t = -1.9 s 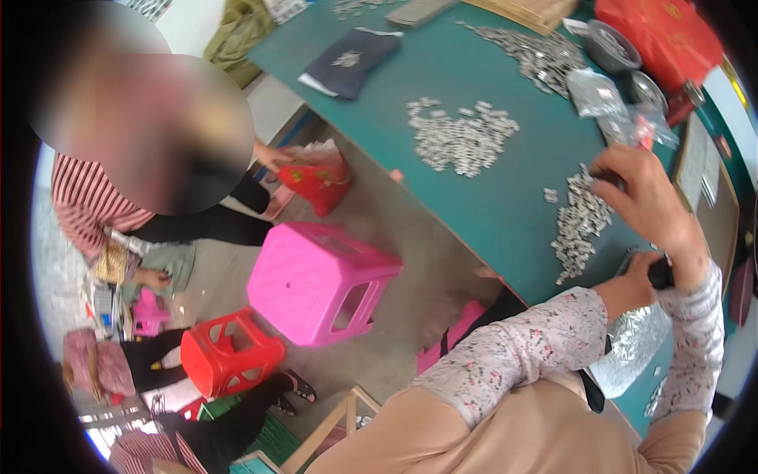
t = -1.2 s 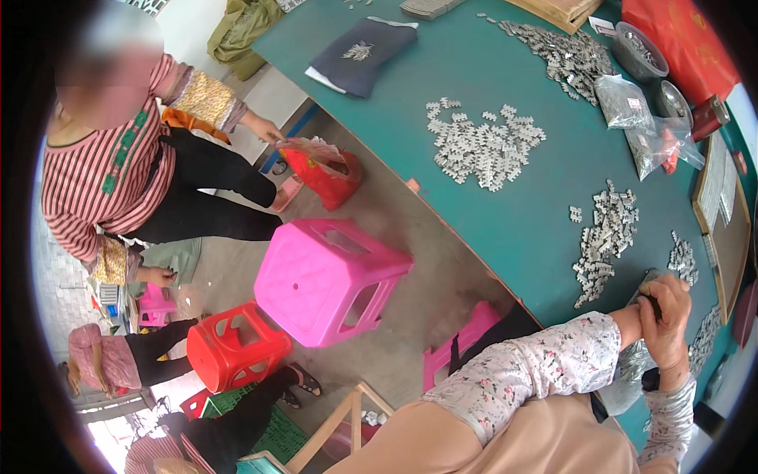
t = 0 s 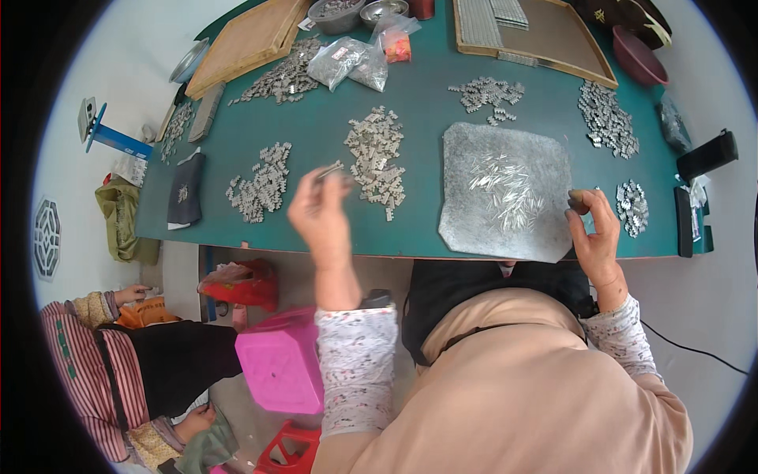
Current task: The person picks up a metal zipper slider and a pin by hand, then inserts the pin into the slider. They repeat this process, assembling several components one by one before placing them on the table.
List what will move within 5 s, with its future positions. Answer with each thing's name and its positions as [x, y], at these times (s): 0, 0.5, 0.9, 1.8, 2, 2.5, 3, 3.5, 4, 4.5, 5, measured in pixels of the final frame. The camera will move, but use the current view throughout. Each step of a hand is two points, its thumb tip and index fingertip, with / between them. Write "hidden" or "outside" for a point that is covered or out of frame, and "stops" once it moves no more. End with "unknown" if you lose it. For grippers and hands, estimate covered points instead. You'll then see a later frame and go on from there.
metal link band segment: [329, 171] [316, 184] [317, 188] [303, 188] [440, 146] [489, 121] [488, 121] [487, 122] [479, 125] [485, 130] [479, 126]
left hand: [340, 171]/[340, 166] [319, 183]/[320, 179] [320, 187]/[320, 182] [314, 184]/[312, 180] [441, 149]/[441, 145] [496, 125]/[495, 128] [496, 126]/[495, 128] [494, 125]/[495, 127] [473, 120]/[482, 122] [467, 121]/[486, 126] [473, 118]/[476, 120]
right hand: [573, 213]/[576, 195] [576, 212]/[578, 198] [577, 213]/[579, 201] [576, 211]/[578, 200] [576, 212]/[578, 201] [576, 212]/[577, 200] [576, 210]/[578, 199] [575, 211]/[577, 199] [568, 213]/[570, 201] [582, 193]/[584, 181] [555, 181]/[552, 170]

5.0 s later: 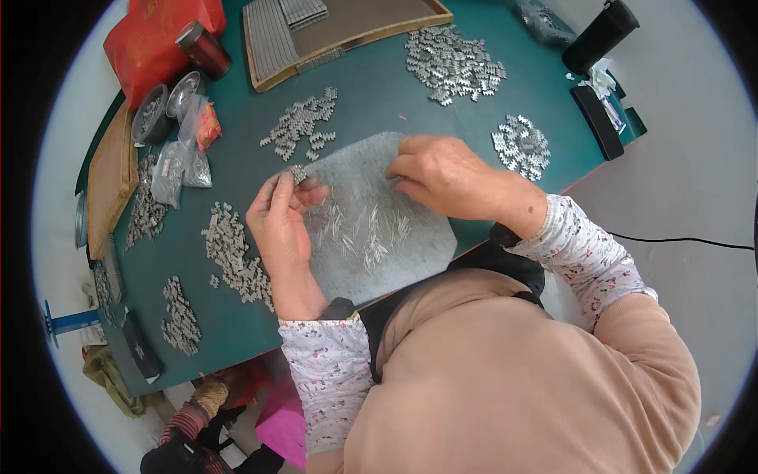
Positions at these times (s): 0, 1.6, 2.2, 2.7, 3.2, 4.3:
metal link band segment: [297, 174] [310, 176] [291, 180] [298, 179] [325, 183] [334, 186]
left hand: [285, 173]/[293, 168] [316, 178]/[318, 169] [299, 176]/[303, 172] [308, 175]/[311, 171] [336, 184]/[339, 178] [347, 189]/[351, 183]
right hand: [405, 182]/[397, 171] [334, 168]/[327, 157] [371, 197]/[368, 189] [377, 181]/[378, 168] [357, 168]/[345, 159] [358, 185]/[353, 166]

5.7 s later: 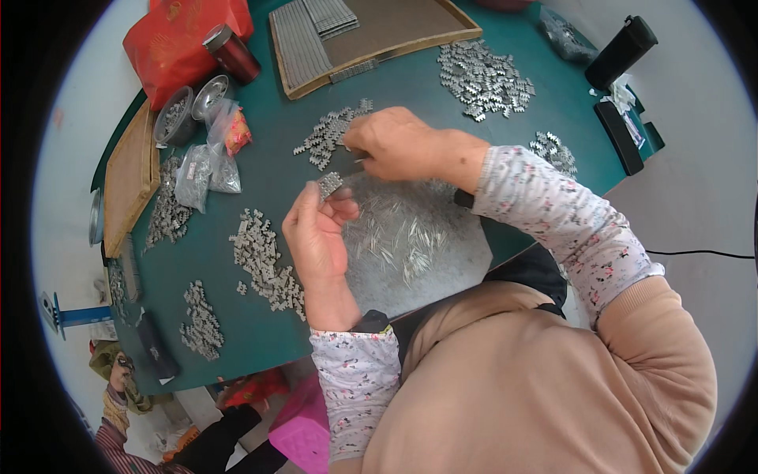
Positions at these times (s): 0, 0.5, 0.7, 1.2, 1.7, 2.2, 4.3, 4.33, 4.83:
metal link band segment: [330, 184] [322, 193] [331, 191] [348, 192] [339, 192] [337, 193] [389, 171] [383, 173] [421, 169]
small metal link: [355, 154] [361, 167] [363, 173] [370, 189] hidden hidden hidden hidden hidden
left hand: [303, 185]/[326, 179] [327, 186]/[332, 184] [342, 187]/[341, 180] [358, 192]/[358, 183] [351, 188]/[354, 183] [352, 188]/[353, 185] [395, 180]/[400, 178] [395, 179]/[400, 177] [416, 176]/[417, 176]
right hand: [369, 161]/[362, 151] [402, 179]/[392, 175] [405, 176]/[398, 170] [384, 190]/[382, 174] [400, 184]/[394, 176] [405, 209]/[406, 200] [406, 164]/[398, 151] [406, 162]/[399, 152] [424, 156]/[424, 156]

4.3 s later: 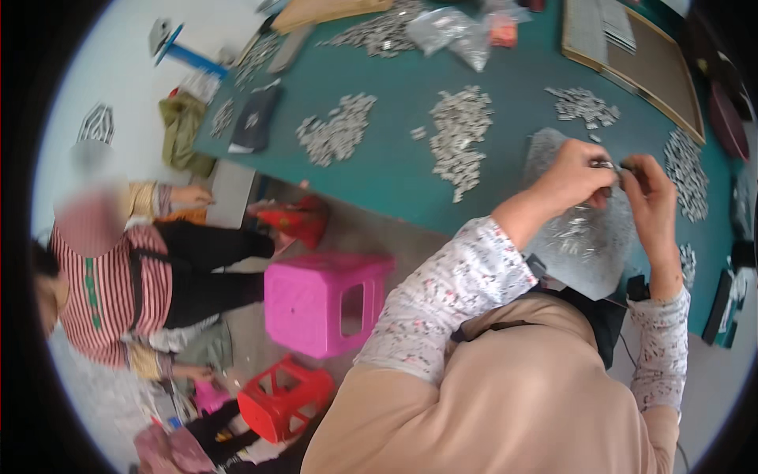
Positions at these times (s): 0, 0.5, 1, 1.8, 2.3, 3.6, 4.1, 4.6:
metal link band segment: [605, 165] [630, 188] [638, 182] [611, 188] [628, 192] [627, 236] [611, 232] [603, 230]
left hand: [612, 176]/[612, 179] [624, 188]/[624, 189] [623, 169]/[619, 167] [606, 174]/[609, 181] [634, 171]/[633, 189] [577, 239]/[586, 233] [555, 263]/[566, 253] [588, 224]/[587, 227]
right hand: [624, 174]/[626, 163] [639, 182]/[638, 182] [629, 186]/[634, 166] [621, 202]/[625, 191] [634, 204]/[640, 197] [632, 242]/[628, 227] [618, 240]/[612, 228] [606, 238]/[601, 226]

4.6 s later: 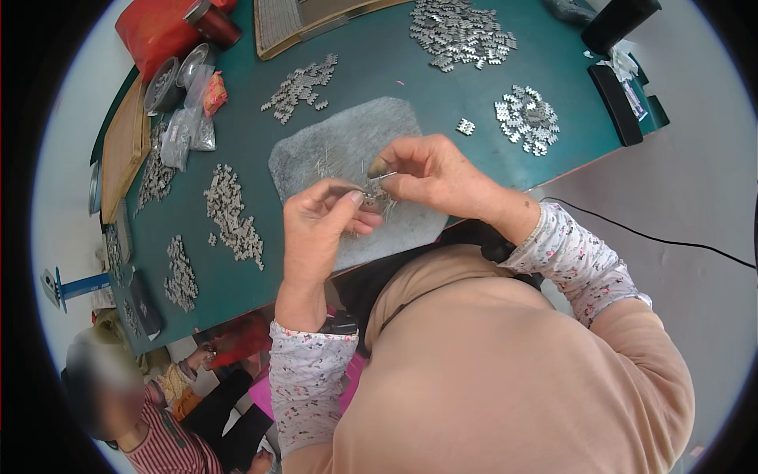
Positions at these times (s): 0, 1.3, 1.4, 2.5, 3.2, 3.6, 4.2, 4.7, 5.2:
metal link band segment: [380, 179] [383, 181] [382, 181] [389, 172] [388, 170] [381, 181] [385, 175] [380, 183] [360, 195]
left hand: [357, 191]/[364, 191] [369, 193]/[368, 180] [367, 193]/[368, 183] [352, 184]/[358, 179] [361, 189]/[361, 178] [368, 187]/[373, 175] [370, 189]/[371, 172] [372, 193]/[374, 187] [364, 199]/[366, 194]

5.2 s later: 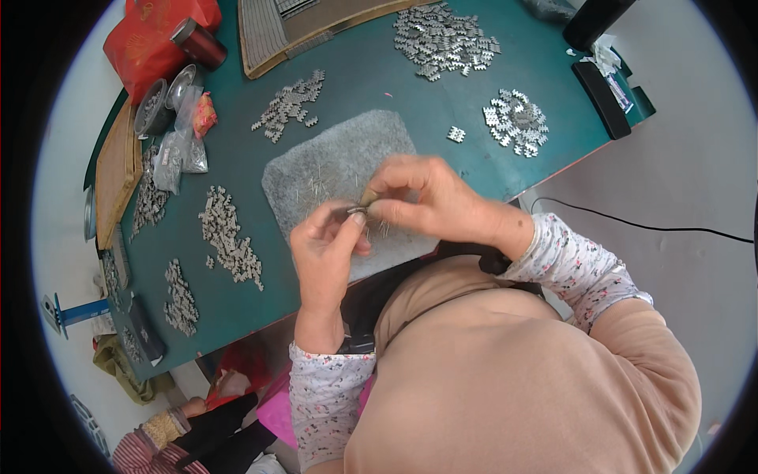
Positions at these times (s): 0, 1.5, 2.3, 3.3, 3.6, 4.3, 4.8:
metal link band segment: [356, 210] [346, 188] [350, 187] [350, 189] [367, 185] [375, 177] [378, 179]
left hand: [360, 214]/[362, 209] [347, 191]/[354, 186] [349, 191]/[354, 187] [357, 200]/[359, 195] [361, 189]/[366, 186] [370, 180]/[377, 187] [373, 179]/[381, 200]
right hand: [381, 204]/[377, 193] [351, 177]/[359, 174] [357, 175]/[350, 167] [369, 192]/[349, 178] [372, 204]/[348, 173] [385, 194]/[369, 168] [380, 202]/[364, 171]

